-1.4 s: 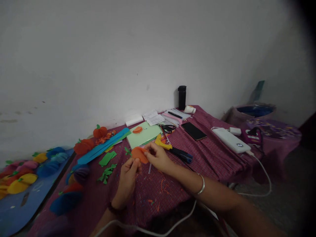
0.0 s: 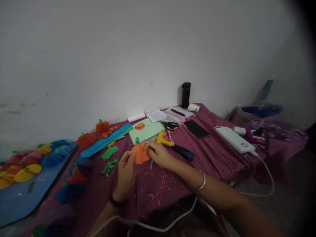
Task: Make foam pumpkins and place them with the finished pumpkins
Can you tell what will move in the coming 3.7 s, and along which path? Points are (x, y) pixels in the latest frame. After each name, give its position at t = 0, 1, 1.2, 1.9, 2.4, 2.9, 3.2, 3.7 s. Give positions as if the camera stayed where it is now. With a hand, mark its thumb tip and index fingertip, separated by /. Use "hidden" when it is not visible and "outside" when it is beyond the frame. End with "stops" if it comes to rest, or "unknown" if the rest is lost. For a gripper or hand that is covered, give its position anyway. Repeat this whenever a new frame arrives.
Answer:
orange foam pumpkin with green stem: (141, 153) (148, 160) (148, 156) (150, 156) (150, 161) (146, 155) (146, 153) (147, 152)
left hand: (136, 154)/(135, 160) (146, 165)/(145, 159) (148, 165)/(147, 161) (145, 166)/(142, 165) (148, 163)/(147, 160) (145, 155)/(144, 158) (135, 152)/(142, 154) (146, 165)/(147, 158)
right hand: (150, 151)/(144, 151) (151, 143)/(146, 157) (146, 162)/(145, 160) (146, 164)/(146, 162) (145, 155)/(146, 153) (145, 150)/(144, 150) stops

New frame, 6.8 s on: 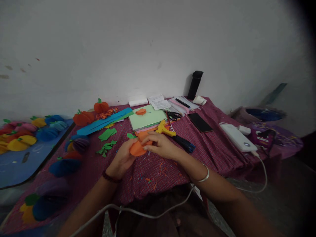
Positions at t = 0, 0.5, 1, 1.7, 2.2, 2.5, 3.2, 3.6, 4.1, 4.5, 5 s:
orange foam pumpkin with green stem: (139, 145) (138, 142) (139, 135) (144, 135) (143, 135) (144, 135) (144, 145) (146, 148) (144, 142) (143, 140) (144, 140)
left hand: (140, 140)/(141, 142) (136, 134)/(142, 137) (147, 143)/(146, 139) (146, 142)/(146, 138) (143, 142)/(144, 138) (141, 143)/(142, 139) (142, 148)/(141, 145) (142, 149)/(141, 148) (140, 148)/(135, 155) (139, 144)/(137, 147) (141, 145)/(140, 146)
right hand: (143, 148)/(143, 147) (143, 145)/(142, 147) (149, 137)/(148, 139) (150, 140)/(147, 141) (147, 142)/(147, 141) (147, 142)/(146, 138) (145, 145)/(146, 143) (147, 145)/(148, 145) (146, 148)/(147, 146) (146, 140)/(150, 142) (145, 142)/(147, 142)

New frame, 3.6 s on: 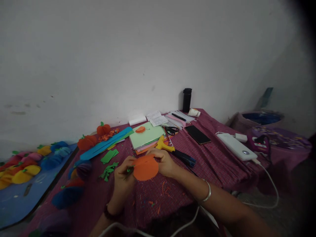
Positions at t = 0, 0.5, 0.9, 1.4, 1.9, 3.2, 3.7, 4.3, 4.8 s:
orange foam pumpkin with green stem: (146, 167) (143, 162) (142, 159) (143, 159) (138, 155) (136, 158) (131, 159) (140, 160) (140, 163)
yellow hot glue gun: (163, 145) (163, 145) (163, 145) (163, 145) (161, 142) (167, 132) (157, 146) (154, 147) (154, 147)
left hand: (142, 169)/(141, 167) (140, 168)/(135, 176) (139, 163)/(137, 167) (141, 165)/(140, 165) (139, 159)/(138, 159) (133, 166)/(135, 172) (134, 162)/(138, 155) (144, 167)/(144, 159) (145, 166)/(144, 159)
right hand: (145, 164)/(147, 165) (144, 168)/(146, 165) (145, 159)/(149, 161) (144, 161)/(146, 161) (158, 148)/(156, 139) (170, 134)/(164, 132) (161, 152)/(156, 143) (148, 166)/(147, 157) (147, 158)/(151, 161)

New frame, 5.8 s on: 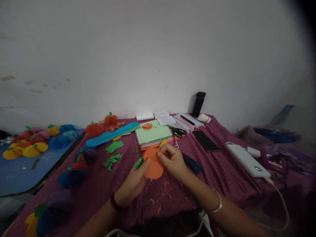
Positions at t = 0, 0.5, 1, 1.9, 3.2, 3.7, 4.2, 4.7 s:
orange foam pumpkin with green stem: (153, 163) (153, 163) (156, 163) (157, 159) (156, 156) (156, 151) (151, 147) (137, 142)
left hand: (152, 159)/(156, 156) (150, 160)/(150, 163) (147, 158)/(147, 150) (140, 154)/(149, 144) (156, 155)/(156, 154) (151, 152)/(155, 149) (147, 154)/(148, 148) (138, 147)/(137, 142)
right hand: (159, 153)/(162, 157) (160, 154)/(162, 158) (161, 154)/(164, 158) (162, 149)/(167, 153) (163, 151)/(164, 156) (163, 149)/(164, 152) (167, 147)/(162, 143) (168, 150)/(164, 141)

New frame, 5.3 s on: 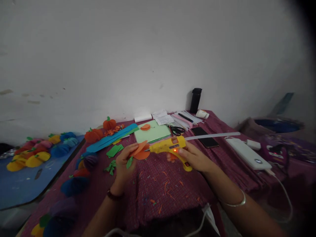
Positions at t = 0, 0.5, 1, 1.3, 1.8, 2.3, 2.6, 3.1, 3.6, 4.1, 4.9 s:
yellow hot glue gun: (170, 147) (161, 152) (166, 149) (168, 148) (166, 146) (163, 147) (161, 147) (160, 149) (164, 141) (165, 136) (169, 142)
left hand: (139, 156)/(139, 148) (140, 157)/(141, 150) (137, 155)/(137, 148) (137, 154)/(137, 148) (137, 153)/(135, 149) (140, 155)/(139, 149) (143, 156)/(144, 150) (143, 156)/(142, 150) (144, 160)/(143, 152) (142, 156)/(141, 149) (136, 154)/(137, 150)
right hand: (176, 151)/(167, 152) (162, 158)/(160, 162) (169, 155)/(166, 160) (170, 154)/(168, 159) (168, 153)/(166, 158) (164, 156)/(156, 146) (162, 156)/(153, 145) (162, 158)/(152, 148) (165, 148)/(158, 141) (166, 140)/(164, 131) (146, 153)/(141, 147)

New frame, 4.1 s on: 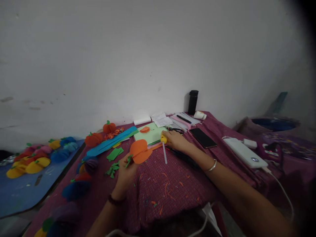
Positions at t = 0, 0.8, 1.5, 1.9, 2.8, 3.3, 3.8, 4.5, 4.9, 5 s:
orange foam pumpkin with green stem: (140, 151) (137, 150) (141, 152) (141, 153) (146, 155) (149, 158) (152, 159) (152, 164) (146, 154) (148, 155)
left hand: (142, 158)/(141, 151) (136, 156)/(137, 152) (144, 156)/(143, 155) (144, 157)/(144, 155) (146, 159)/(147, 157) (149, 163)/(150, 155) (150, 161)/(150, 161) (151, 163)/(150, 166) (144, 157)/(144, 157) (146, 158)/(146, 156)
right hand: (166, 142)/(163, 132) (145, 155)/(141, 149) (145, 153)/(142, 155) (146, 154)/(142, 155) (148, 154)/(146, 153) (150, 158)/(146, 159) (151, 158)/(151, 161) (151, 159)/(151, 159) (147, 160)/(145, 153) (147, 158)/(144, 154)

